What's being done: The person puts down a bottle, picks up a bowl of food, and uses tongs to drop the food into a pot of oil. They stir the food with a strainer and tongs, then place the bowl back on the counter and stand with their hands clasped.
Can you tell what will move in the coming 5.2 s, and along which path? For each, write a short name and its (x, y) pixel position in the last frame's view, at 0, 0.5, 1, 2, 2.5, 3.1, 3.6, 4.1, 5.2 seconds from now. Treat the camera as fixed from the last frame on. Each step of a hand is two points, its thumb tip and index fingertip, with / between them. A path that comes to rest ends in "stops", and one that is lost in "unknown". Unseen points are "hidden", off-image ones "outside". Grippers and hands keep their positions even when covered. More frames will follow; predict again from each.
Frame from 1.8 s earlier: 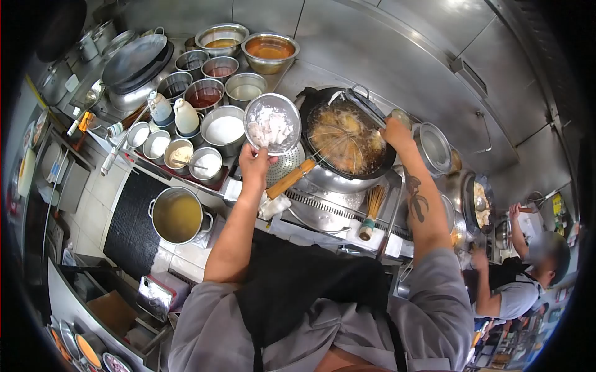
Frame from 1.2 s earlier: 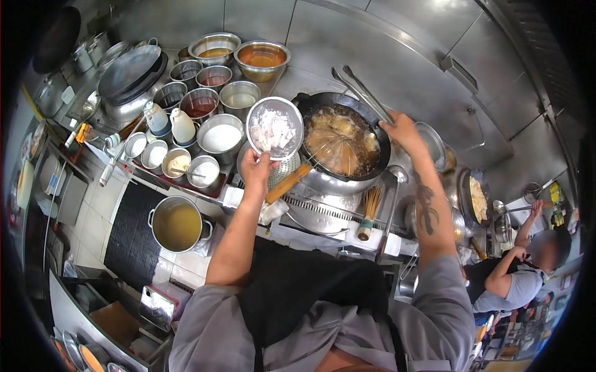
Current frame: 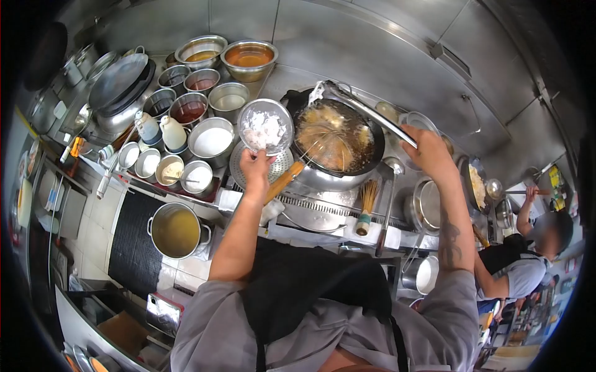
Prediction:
small steel bowl of floured food: (265, 127) (273, 124) (282, 119) (275, 127) (295, 122) (292, 125) (292, 122) stops
long metal tongs: (372, 114) (378, 137) (371, 118) (378, 125) (366, 147) (356, 137) (358, 139) (356, 134) (364, 130)
flour-coated food piece: (316, 92) (352, 127) hidden hidden hidden hidden hidden hidden hidden
left hand: (264, 149)/(259, 154) (268, 148)/(267, 148) (276, 146)/(274, 149) (272, 150)/(269, 151) (286, 150)/(282, 155) (286, 148)/(284, 149) stops
right hand: (404, 144)/(403, 128) (392, 154)/(395, 149) (407, 150)/(407, 127) (415, 164)/(413, 143) (409, 172)/(405, 147) (402, 166)/(399, 145) (406, 169)/(402, 142) (405, 163)/(399, 141) (411, 162)/(408, 136)

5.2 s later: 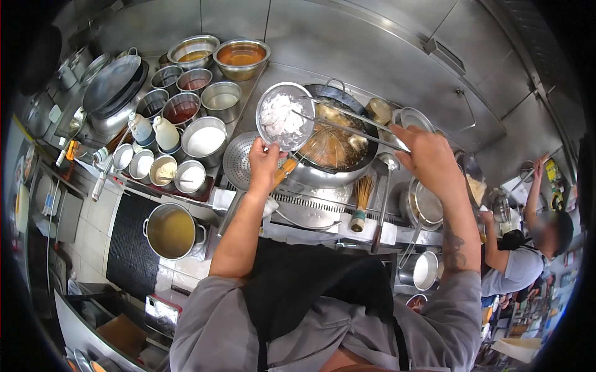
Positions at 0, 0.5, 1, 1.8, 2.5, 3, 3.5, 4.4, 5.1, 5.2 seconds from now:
small steel bowl of floured food: (285, 116) (287, 120) (290, 122) (286, 124) (291, 123) (272, 119) (270, 124) (279, 115) (269, 129) (268, 129)
long metal tongs: (354, 124) (351, 123) (351, 141) (366, 121) (405, 102) (406, 121) (375, 114) (359, 111) (371, 116) (365, 126)
long flour-coated food strip: hidden hidden hidden (296, 101) (353, 85) (366, 115) (358, 147) hidden hidden hidden
flour-coated food piece: hidden hidden hidden hidden hidden hidden hidden (292, 95) (333, 104) (332, 114)
left hand: (277, 142)/(275, 143) (279, 142)/(278, 141) (282, 145)/(281, 143) (278, 147)/(278, 144) (283, 143)/(283, 139) (265, 142)/(264, 138) (262, 147)/(262, 146) (272, 140)/(270, 143) (263, 150)/(262, 150) (262, 150)/(261, 150)
right hand: (403, 155)/(399, 130) (402, 150)/(396, 128) (396, 164)/(393, 141) (413, 154)/(410, 133) (433, 133)/(435, 117) (425, 144)/(427, 132) (391, 136)/(394, 127) (405, 143)/(400, 122) (395, 135)/(395, 124) (384, 141)/(385, 132)

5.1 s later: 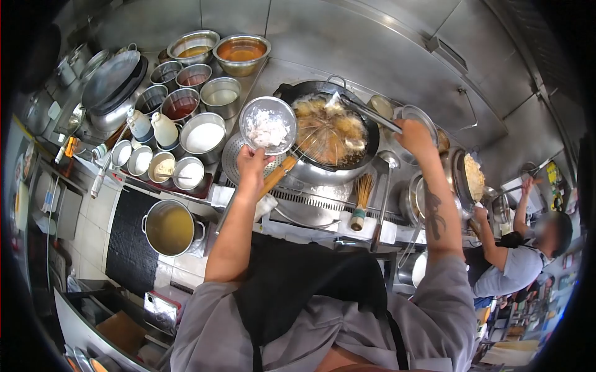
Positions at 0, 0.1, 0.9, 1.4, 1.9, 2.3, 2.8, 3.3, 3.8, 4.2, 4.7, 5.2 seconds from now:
small steel bowl of floured food: (268, 126) (267, 126) (280, 111) (280, 116) (267, 124) (268, 114) (287, 116) (268, 124) (255, 125) (262, 111) (277, 110) (264, 125)
long metal tongs: (372, 113) (366, 124) (341, 122) (358, 107) (355, 117) (357, 102) (337, 116) (362, 103) (353, 107) (341, 115) (342, 124) (368, 93)
left hand: (262, 148)/(261, 147) (261, 148)/(260, 147) (271, 139)/(268, 142) (274, 139)/(269, 144) (262, 146)/(260, 148) (262, 142)/(256, 149) (272, 144)/(268, 147) (262, 145)/(261, 144) (250, 149)/(249, 149) (256, 139)/(253, 142) (267, 138)/(266, 136) (261, 146)/(258, 147)
right hand: (397, 134)/(396, 123) (385, 139)/(386, 130) (392, 154)/(388, 127) (403, 144)/(399, 123) (371, 136)/(373, 126) (398, 139)/(398, 112) (406, 145)/(388, 119) (399, 132)/(397, 114) (376, 124)/(377, 117) (393, 142)/(386, 114) (397, 148)/(389, 126) (406, 120)/(403, 101)

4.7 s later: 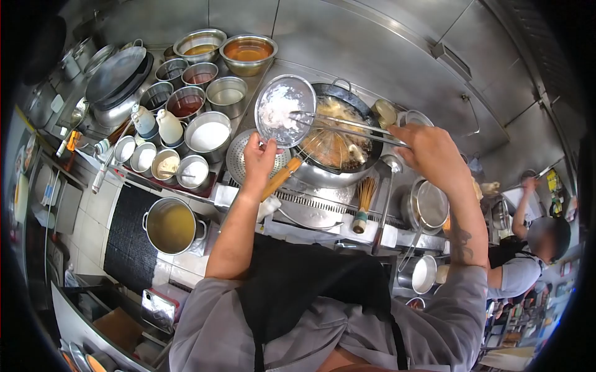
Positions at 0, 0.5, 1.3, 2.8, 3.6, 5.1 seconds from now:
small steel bowl of floured food: (285, 112) (271, 125) (260, 117) (272, 122) (271, 118) (283, 118)
long metal tongs: (352, 127) (377, 98) (355, 84) (380, 109) (391, 88) (361, 120)
left hand: (275, 139)/(274, 137) (268, 146)/(265, 148) (256, 144)/(253, 147) (267, 144)/(264, 146) (265, 144)/(265, 141) (274, 142)/(274, 140)
right hand: (404, 152)/(397, 131) (412, 125)/(410, 107) (393, 110)/(395, 88) (415, 134)/(412, 119) (424, 121)/(425, 102) (408, 141)/(402, 122)

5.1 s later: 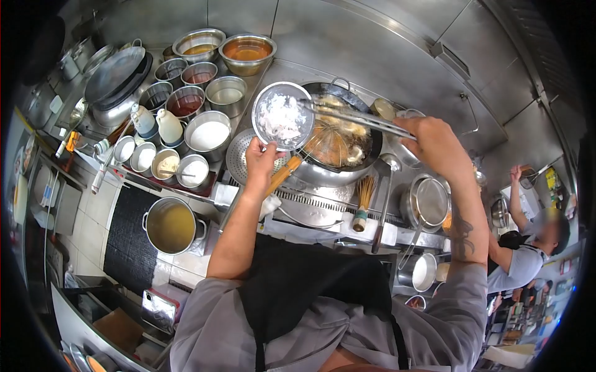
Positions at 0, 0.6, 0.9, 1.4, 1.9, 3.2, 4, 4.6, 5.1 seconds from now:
small steel bowl of floured food: (283, 116) (274, 120) (280, 121) (294, 117) (277, 125) (294, 114) (298, 119) (276, 120) (291, 117)
long metal tongs: (361, 118) (388, 144) (400, 136) (344, 143) (369, 116) (353, 136) (355, 137) (390, 145) (383, 174)
right hand: (408, 139)/(401, 120) (409, 161)/(410, 153) (415, 161)/(417, 153) (393, 167)/(387, 146) (409, 146)/(406, 126) (407, 155)/(398, 133) (399, 153)/(388, 132) (412, 167)/(413, 157) (388, 201)/(396, 192)

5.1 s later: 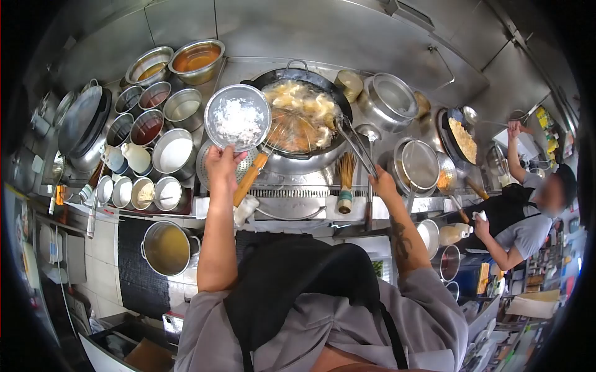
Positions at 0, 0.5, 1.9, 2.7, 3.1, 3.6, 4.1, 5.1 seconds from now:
small steel bowl of floured food: (237, 118) (248, 114) (231, 120) (256, 119) (243, 123) (229, 130) (224, 131) (292, 140)
long metal tongs: (358, 149) (332, 120) (339, 80) (301, 129) (311, 117) (345, 110) (346, 86) (381, 173)
left hand: (231, 144)/(230, 141) (240, 143)/(238, 142) (228, 148)/(227, 145) (239, 148)/(239, 144) (236, 149)/(236, 143) (225, 156)/(224, 151) (220, 159)/(219, 153) (277, 168)/(276, 162)
right hand: (369, 176)/(376, 165) (386, 150)/(381, 124) (385, 111)/(382, 87) (372, 139)/(354, 113) (372, 132)/(359, 111) (367, 123)/(368, 112) (358, 115)/(364, 107) (377, 192)/(386, 191)

